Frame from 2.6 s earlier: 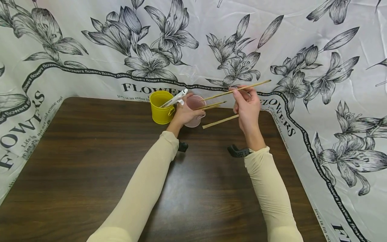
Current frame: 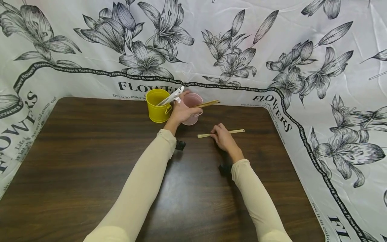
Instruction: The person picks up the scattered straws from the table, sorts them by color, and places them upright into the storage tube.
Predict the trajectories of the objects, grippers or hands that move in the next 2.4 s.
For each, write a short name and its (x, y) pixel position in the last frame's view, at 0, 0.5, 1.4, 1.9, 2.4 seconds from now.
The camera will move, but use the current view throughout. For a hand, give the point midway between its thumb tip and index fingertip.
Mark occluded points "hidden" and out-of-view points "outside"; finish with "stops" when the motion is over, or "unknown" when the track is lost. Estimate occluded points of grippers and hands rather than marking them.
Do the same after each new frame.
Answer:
tan paper-wrapped straw: (221, 133) (220, 143) (228, 88) (216, 85) (207, 102)
right hand: (207, 135) (207, 145) (232, 85) (219, 82) (220, 85)

